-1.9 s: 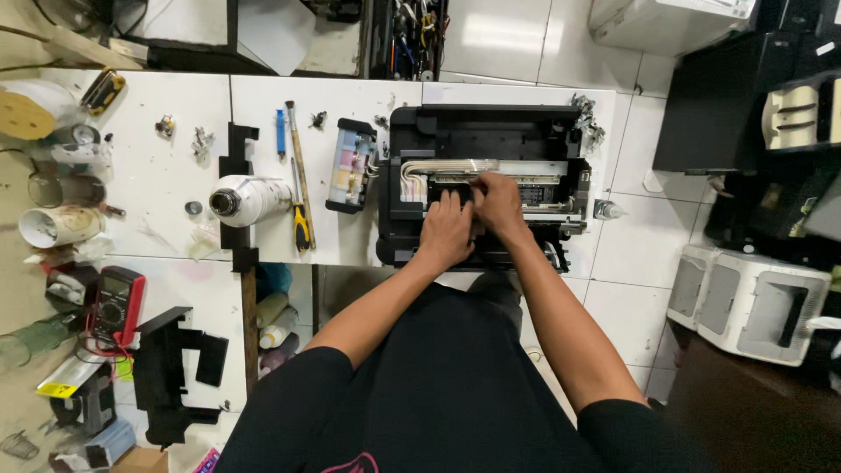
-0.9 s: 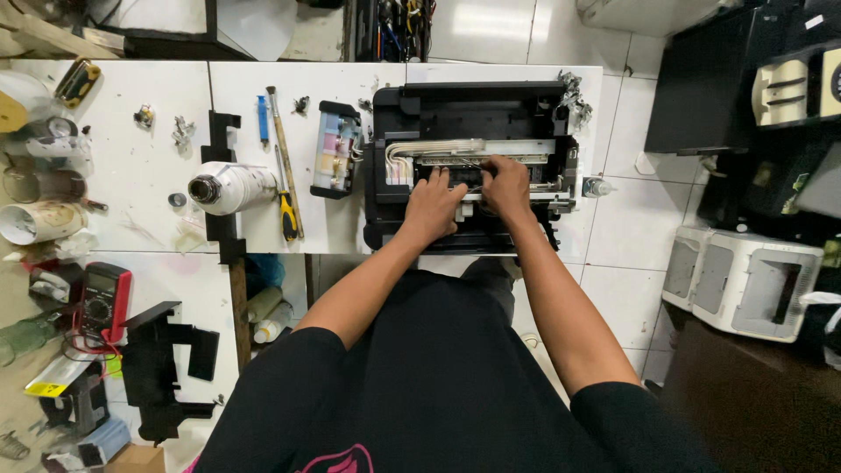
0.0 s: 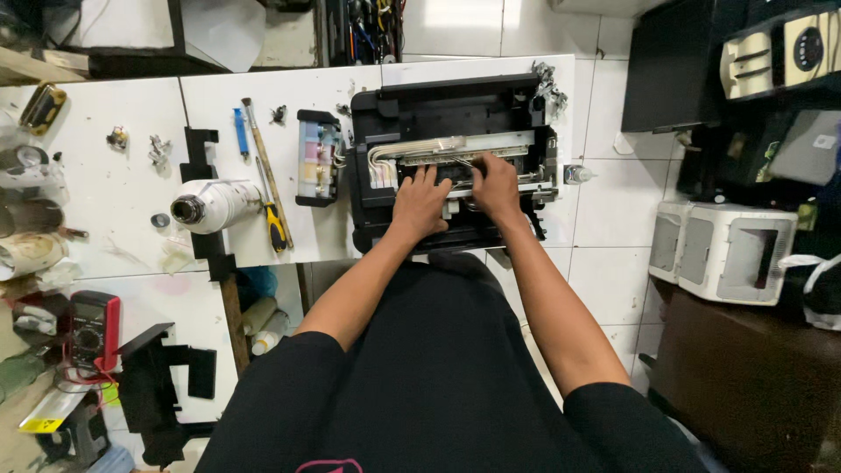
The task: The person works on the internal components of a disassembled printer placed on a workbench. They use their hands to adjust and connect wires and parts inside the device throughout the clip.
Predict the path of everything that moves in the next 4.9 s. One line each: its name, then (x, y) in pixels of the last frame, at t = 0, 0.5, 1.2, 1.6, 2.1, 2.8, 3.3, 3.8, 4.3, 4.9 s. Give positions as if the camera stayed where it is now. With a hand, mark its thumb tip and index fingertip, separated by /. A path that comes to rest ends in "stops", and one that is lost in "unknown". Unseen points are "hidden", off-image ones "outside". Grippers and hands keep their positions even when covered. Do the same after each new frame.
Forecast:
metal tweezers: (467, 163) (528, 156) (514, 159) (523, 154) (519, 159) (526, 159) (524, 158) (522, 154) (505, 159) (502, 157)
right hand: (473, 170)/(473, 163) (542, 166)/(535, 167) (515, 165)/(514, 163) (528, 158)/(527, 155) (523, 163)/(523, 162) (526, 163)/(527, 163) (527, 161)/(526, 161) (525, 161)/(524, 159) (509, 164)/(511, 164) (503, 160)/(503, 153)

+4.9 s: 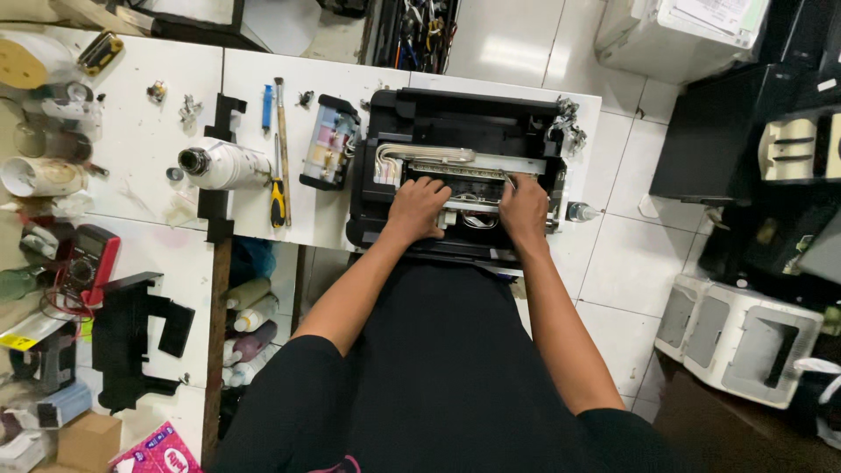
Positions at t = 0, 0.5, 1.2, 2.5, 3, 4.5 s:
metal tweezers: (507, 180) (471, 168) (431, 168) (526, 117) (461, 111) (433, 106)
crumpled ink-stained tissue: (568, 126) (568, 126) (565, 114) (534, 140) (576, 107) (573, 125)
small torn wad of tissue: hidden hidden hidden hidden (496, 114) (471, 119)
left hand: (438, 232)/(445, 199) (482, 157)/(487, 159) (441, 172)/(443, 168) (532, 130)/(533, 125) (488, 115)/(486, 109) (466, 119)/(468, 111)
right hand: (508, 183)/(509, 177) (471, 190)/(471, 188) (570, 126)/(572, 120) (540, 140)/(538, 132) (620, 102)/(620, 97) (602, 134)/(603, 120)

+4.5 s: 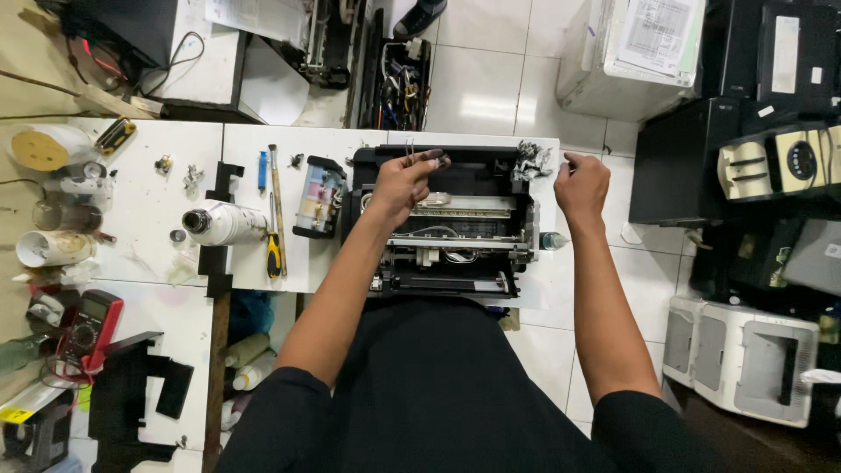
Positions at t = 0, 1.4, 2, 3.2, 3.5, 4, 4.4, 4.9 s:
metal tweezers: (410, 152) (473, 185) (466, 175) (483, 185) (489, 188) (479, 187) (452, 160) (433, 166)
small dropper bottle of blue liquid: (552, 240) (552, 240) (550, 239) (537, 216) (556, 218) (548, 207) (523, 184) (578, 225)
small torn wad of tissue: (444, 160) (495, 183) (494, 189) (510, 197) (523, 205) (516, 203) (493, 164) (474, 171)
left hand: (439, 161)/(441, 154) (496, 185)/(496, 181) (493, 191)/(494, 182) (509, 200)/(510, 190) (519, 209)/(522, 197) (513, 207)/(513, 195) (492, 169)/(490, 160) (474, 174)/(469, 168)
right hand: (566, 165)/(565, 154) (503, 190)/(496, 182) (539, 247)/(549, 223) (543, 234)/(551, 220) (578, 234)/(583, 218) (588, 211)/(588, 203) (520, 208)/(535, 180) (559, 212)/(581, 216)

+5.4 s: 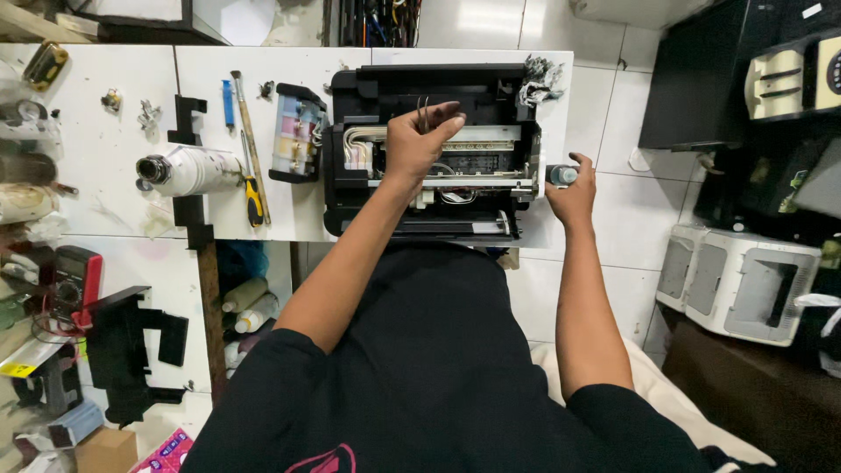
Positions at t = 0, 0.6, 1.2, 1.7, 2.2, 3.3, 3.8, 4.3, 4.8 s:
metal tweezers: (423, 110) (463, 130) (513, 176) (544, 190) (538, 165) (511, 152) stops
small torn wad of tissue: (463, 116) (505, 133) (456, 120) hidden hidden hidden hidden hidden hidden
left hand: (464, 121)/(455, 105) (508, 139)/(497, 120) (458, 123)/(443, 106) (501, 150)/(509, 139) (491, 147)/(502, 139) (428, 167)/(432, 163) stops
right hand: (542, 180)/(573, 154) (480, 164)/(483, 154) (525, 194)/(525, 188) (557, 210)/(554, 206) (546, 181)/(544, 177) (519, 164)/(514, 168) (531, 165)/(524, 171) (516, 161)/(510, 168) (522, 159)/(518, 159)

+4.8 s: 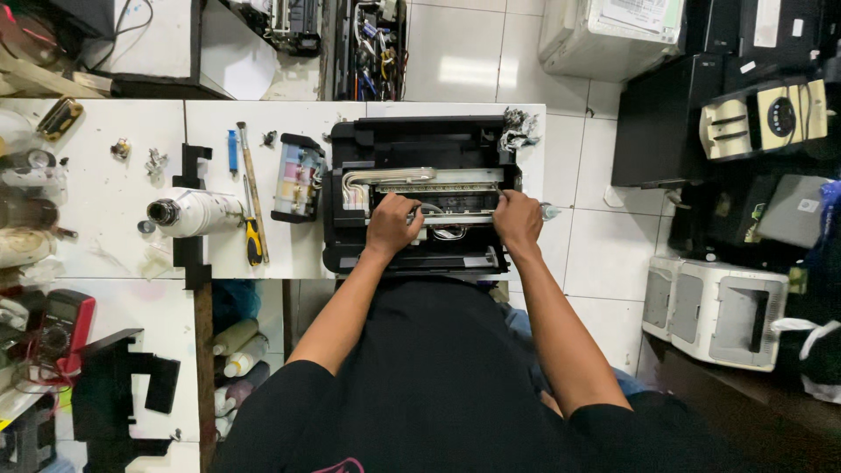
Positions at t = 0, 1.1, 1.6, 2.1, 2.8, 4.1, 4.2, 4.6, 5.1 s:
left hand: (419, 209)/(421, 204) (476, 212)/(483, 200) (478, 208)/(487, 189) (479, 208)/(485, 188) (479, 209)/(482, 188) (457, 210)/(453, 215) (457, 211)/(453, 217) (456, 211)/(458, 210) (456, 211)/(457, 208)

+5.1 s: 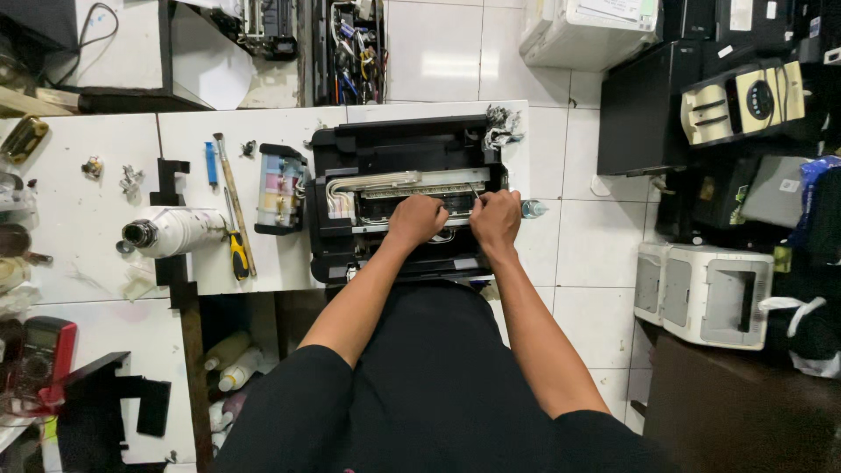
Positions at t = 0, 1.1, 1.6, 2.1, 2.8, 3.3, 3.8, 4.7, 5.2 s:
left hand: (443, 211)/(444, 208) (445, 210)/(445, 207) (443, 209)/(444, 206) (442, 210)/(444, 207) (442, 210)/(444, 206) (443, 210)/(452, 191) (442, 198)/(447, 185) (459, 191)/(463, 178) (447, 187)/(450, 163)

